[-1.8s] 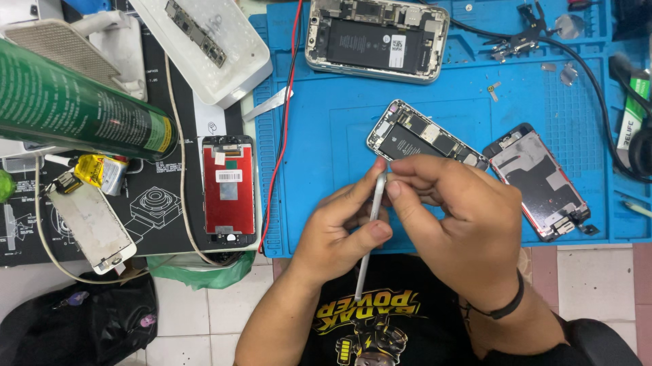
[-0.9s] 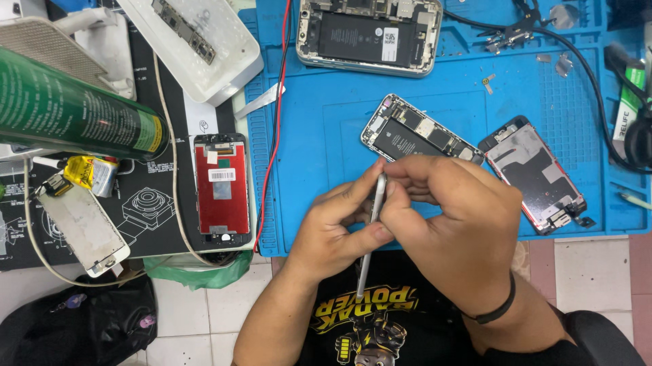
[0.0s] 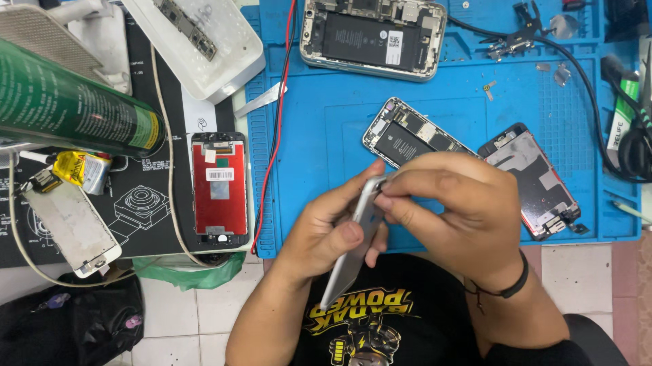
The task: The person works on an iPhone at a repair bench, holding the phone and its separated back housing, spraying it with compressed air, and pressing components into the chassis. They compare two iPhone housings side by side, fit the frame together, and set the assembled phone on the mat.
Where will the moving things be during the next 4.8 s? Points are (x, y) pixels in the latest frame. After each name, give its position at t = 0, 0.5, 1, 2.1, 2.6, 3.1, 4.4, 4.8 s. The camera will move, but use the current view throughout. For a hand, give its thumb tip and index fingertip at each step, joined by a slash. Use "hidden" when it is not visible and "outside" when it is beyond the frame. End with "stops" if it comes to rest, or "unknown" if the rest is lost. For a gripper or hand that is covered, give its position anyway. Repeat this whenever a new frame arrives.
empty silver iPhone back housing: (352, 244) (354, 235) (357, 231) (369, 188) (369, 202) (355, 222) (486, 272) (599, 277)
left hand: (354, 230)/(380, 164) (355, 201)/(390, 157) (362, 199)/(398, 161) (377, 191)/(326, 129) (353, 200)/(313, 146) (253, 179)/(333, 137) (439, 121)/(582, 198) outside
right hand: (380, 195)/(390, 181) (392, 186)/(391, 175) (395, 182)/(392, 167) (415, 236)/(410, 198) (426, 235)/(419, 197) (360, 267)/(352, 259) (472, 285)/(515, 218) (595, 272)/outside

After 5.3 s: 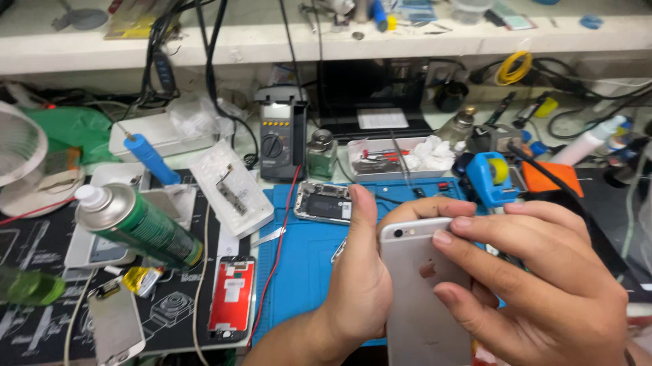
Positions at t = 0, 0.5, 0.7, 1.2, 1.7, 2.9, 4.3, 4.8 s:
empty silver iPhone back housing: (428, 303) (275, 355) outside outside outside outside (341, 307) (341, 307)
open iPhone chassis with black Apple battery: (360, 264) (360, 264) (360, 264) (360, 264) (360, 264) (360, 264) (377, 266) (359, 260)
left hand: (347, 187)/(461, 211) (135, 339)/(257, 264) outside/(211, 296) outside/(165, 347) outside/(174, 346) outside/(233, 317) (294, 338)/(277, 301) (307, 342)/(290, 305)
right hand: (439, 288)/(446, 241) (302, 344)/(268, 300) outside/(233, 335) outside outside outside (420, 317)/(403, 243) (405, 288)/(382, 229)

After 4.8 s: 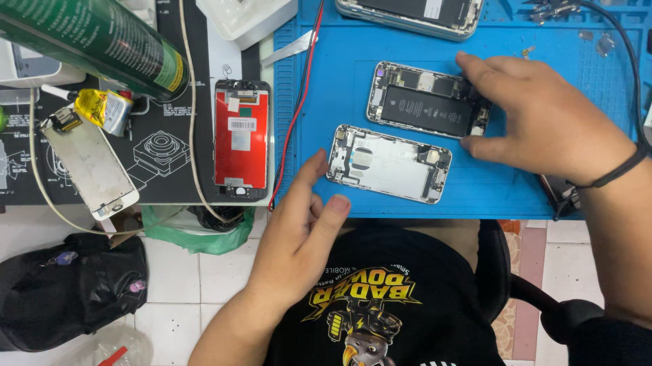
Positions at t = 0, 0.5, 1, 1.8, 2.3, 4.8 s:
empty silver iPhone back housing: (389, 165) (414, 173) stops
open iPhone chassis with black Apple battery: (429, 102) (411, 109) stops
left hand: (342, 201)/(319, 155) (369, 237)/(342, 176) (353, 152)/(327, 108) (383, 234)/(313, 135) (370, 227)/(307, 136) (377, 221)/(310, 127)
right hand: (470, 143)/(462, 55) (458, 186)/(477, 142) (436, 175)/(484, 105) (486, 194)/(492, 177) (478, 194)/(485, 173) outside

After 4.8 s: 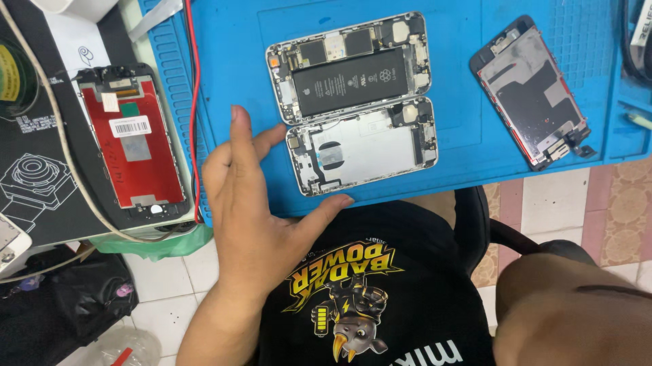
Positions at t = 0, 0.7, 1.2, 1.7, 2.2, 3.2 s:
left hand: (342, 198)/(231, 110) (332, 202)/(231, 117) (327, 205)/(227, 123) (326, 207)/(226, 125) stops
right hand: outside (396, 215)/(409, 154) (392, 218)/(407, 163) (393, 220)/(409, 176) (400, 222)/(412, 187) (385, 217)/(404, 175)

